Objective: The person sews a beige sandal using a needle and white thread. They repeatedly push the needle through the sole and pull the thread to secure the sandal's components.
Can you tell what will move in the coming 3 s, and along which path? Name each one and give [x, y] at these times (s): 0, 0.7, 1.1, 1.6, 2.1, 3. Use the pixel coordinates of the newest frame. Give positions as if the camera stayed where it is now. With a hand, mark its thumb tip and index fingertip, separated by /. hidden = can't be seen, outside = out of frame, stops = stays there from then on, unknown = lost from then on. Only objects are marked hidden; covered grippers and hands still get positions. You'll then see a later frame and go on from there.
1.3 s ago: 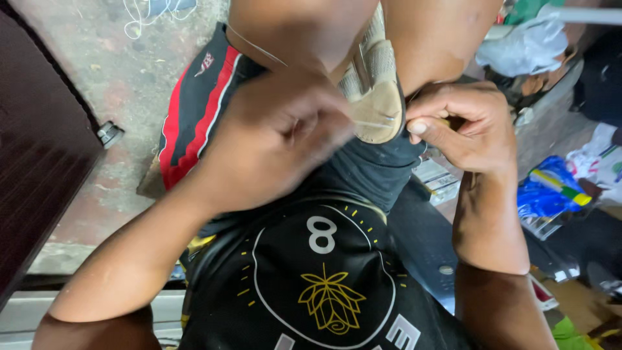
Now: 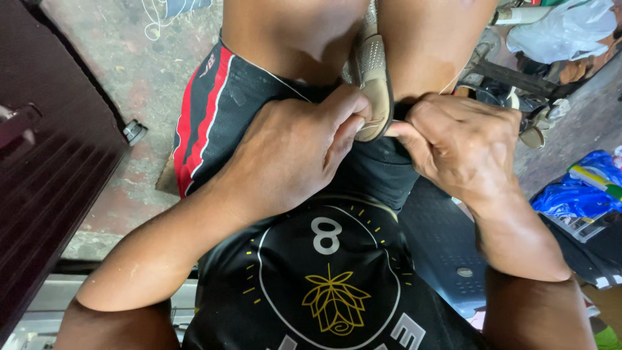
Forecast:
beige sandal: [372, 87] [379, 58] [377, 66] [384, 70] stops
sewing awl needle: [400, 130] hidden hidden [453, 163] [456, 133] [478, 140]
white thread: [370, 124] [413, 130] [414, 136] [421, 145] [414, 139] [430, 126]
left hand: [360, 121]/[352, 116] [392, 146]/[403, 112] [401, 133]/[427, 119] [417, 139]/[453, 93] [420, 171]/[477, 81] [362, 150]/[392, 93]
right hand: [384, 125]/[422, 128] [428, 124]/[457, 135] [402, 147]/[429, 131] [411, 165]/[417, 158] [426, 115]/[436, 114] [467, 144]/[471, 93]

